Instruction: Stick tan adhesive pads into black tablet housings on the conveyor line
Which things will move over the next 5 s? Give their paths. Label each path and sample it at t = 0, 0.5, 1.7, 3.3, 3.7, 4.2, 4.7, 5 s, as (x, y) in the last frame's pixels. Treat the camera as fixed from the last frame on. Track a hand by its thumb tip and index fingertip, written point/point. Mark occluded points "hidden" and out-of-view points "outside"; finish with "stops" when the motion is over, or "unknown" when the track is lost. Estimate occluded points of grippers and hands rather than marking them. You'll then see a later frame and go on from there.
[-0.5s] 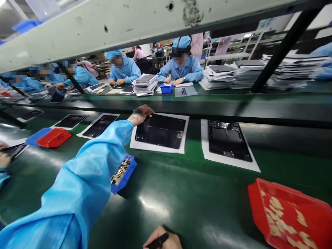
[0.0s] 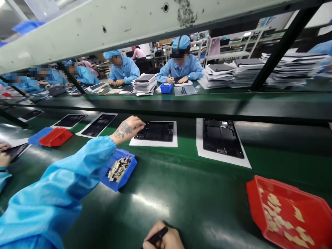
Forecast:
black tweezers: hidden hidden (191, 147) (168, 141) (183, 149) (211, 207) outside outside
black tablet housing on white sheet: (155, 131) (128, 130) stops
black tablet housing on white sheet: (222, 137) (222, 137) (222, 137) (183, 134) (177, 138) (188, 187) outside outside
small tan adhesive pad: hidden hidden hidden hidden hidden (114, 179) (166, 212) (248, 241)
left hand: (144, 126)/(145, 126) (110, 170)/(111, 173) (102, 178)/(104, 174) (106, 179)/(114, 170) (104, 178)/(110, 169) (108, 188)/(114, 179) (162, 210)/(164, 203) (247, 238)/(239, 234)

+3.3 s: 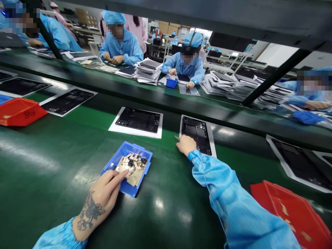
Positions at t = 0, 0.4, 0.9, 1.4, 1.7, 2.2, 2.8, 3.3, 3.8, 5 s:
black tweezers: (178, 139) (203, 152) (238, 212) outside outside outside outside outside outside outside
black tablet housing on white sheet: (197, 135) (195, 138) (199, 180) outside outside stops
small tan adhesive pad: hidden hidden (133, 183) (203, 221) (289, 248) (330, 247) outside outside outside (329, 241)
left hand: (118, 181)/(129, 171) (116, 181)/(126, 170) (125, 194)/(135, 183) (200, 220)/(197, 211) (293, 247)/(281, 241) outside/(328, 245) outside/(327, 243) outside/(330, 246) (319, 226)/(310, 226) outside
right hand: (178, 142)/(182, 140) (202, 159)/(199, 155) unknown

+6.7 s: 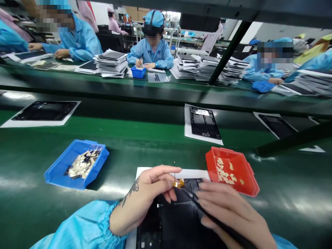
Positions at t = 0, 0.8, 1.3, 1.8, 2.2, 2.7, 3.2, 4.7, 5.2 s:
black tweezers: (215, 220) (198, 212) (182, 180) (173, 163) (170, 165) (166, 165) (167, 167) (166, 168) (168, 172)
small tan adhesive pad: (179, 183) (179, 186) (168, 182) (159, 179) (156, 183) stops
left hand: (175, 180)/(182, 170) (174, 186)/(182, 176) (156, 178)/(163, 168) (156, 178)/(155, 181) (147, 197)/(154, 190) (149, 195)/(155, 190) (148, 196)/(156, 189) (150, 193)/(152, 181) (149, 194)/(152, 181)
right hand: (204, 215)/(197, 205) (202, 218)/(190, 211) unknown

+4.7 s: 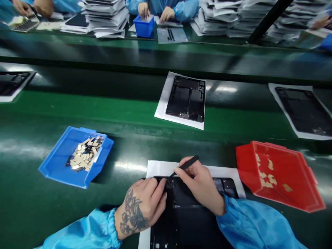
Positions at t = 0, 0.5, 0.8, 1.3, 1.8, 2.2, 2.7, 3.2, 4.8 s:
black tweezers: (185, 166) (188, 174) (195, 181) (188, 181) (192, 177) (193, 169) (190, 168) (191, 171) (199, 178)
left hand: (164, 194)/(167, 179) (163, 194)/(166, 179) (165, 194)/(166, 179) (168, 202)/(170, 183) (168, 202)/(170, 184) (168, 202)/(171, 184) (167, 202)/(170, 184) (167, 201)/(170, 180) (160, 181)/(167, 176)
right hand: (177, 167)/(179, 166) (176, 174)/(178, 175) (184, 178)/(185, 179) (177, 181)/(179, 182) (181, 176)/(183, 176) (182, 169)/(185, 169) (181, 168)/(185, 168) (182, 171)/(184, 172) (185, 179)/(187, 179)

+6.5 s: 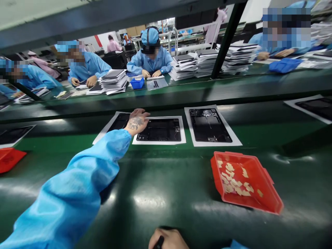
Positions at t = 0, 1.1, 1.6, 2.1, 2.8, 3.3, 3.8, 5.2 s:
black tweezers: (159, 243) (161, 227) (175, 218) (189, 200) (185, 191) (185, 194) (178, 195) (182, 130)
black tablet housing on white sheet: (160, 130) (103, 135) stops
black tablet housing on white sheet: (209, 125) (209, 125) (209, 125) (209, 125) (209, 125) (209, 125) (209, 125) (162, 128)
small tan adhesive pad: hidden hidden (148, 191) (172, 192) (167, 193) (168, 195) (162, 198) (134, 202)
right hand: outside (150, 230)/(154, 234) (161, 215)/(160, 213) (174, 195)/(176, 203) (169, 192)/(172, 199) (171, 192)/(172, 198) (164, 193)/(166, 200) (179, 130)/(183, 129)

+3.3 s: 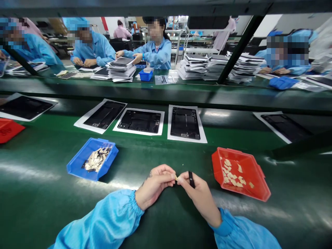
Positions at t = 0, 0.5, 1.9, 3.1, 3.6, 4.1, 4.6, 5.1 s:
black tweezers: (191, 179) (186, 179) (188, 126) (210, 204) (202, 194) (195, 184) (272, 198) (276, 195)
black tablet housing on white sheet: (185, 123) (185, 123) (171, 122) (180, 204) (171, 211) (173, 218) (188, 220) (188, 220)
small tan adhesive pad: (176, 179) (171, 181) (145, 182) (146, 175) (129, 214) (142, 204) (239, 185) (251, 184)
left hand: (177, 176)/(175, 174) (171, 181)/(170, 178) (143, 180)/(143, 178) (142, 173)/(145, 173) (130, 207)/(131, 205) (140, 197)/(140, 196) (242, 185)/(235, 183) (253, 183)/(248, 184)
right hand: (179, 176)/(179, 182) (173, 177)/(174, 183) (185, 126)/(188, 125) (215, 212)/(205, 206) (205, 187)/(198, 188) (201, 185)/(191, 180) (245, 187)/(243, 195) (255, 184)/(252, 191)

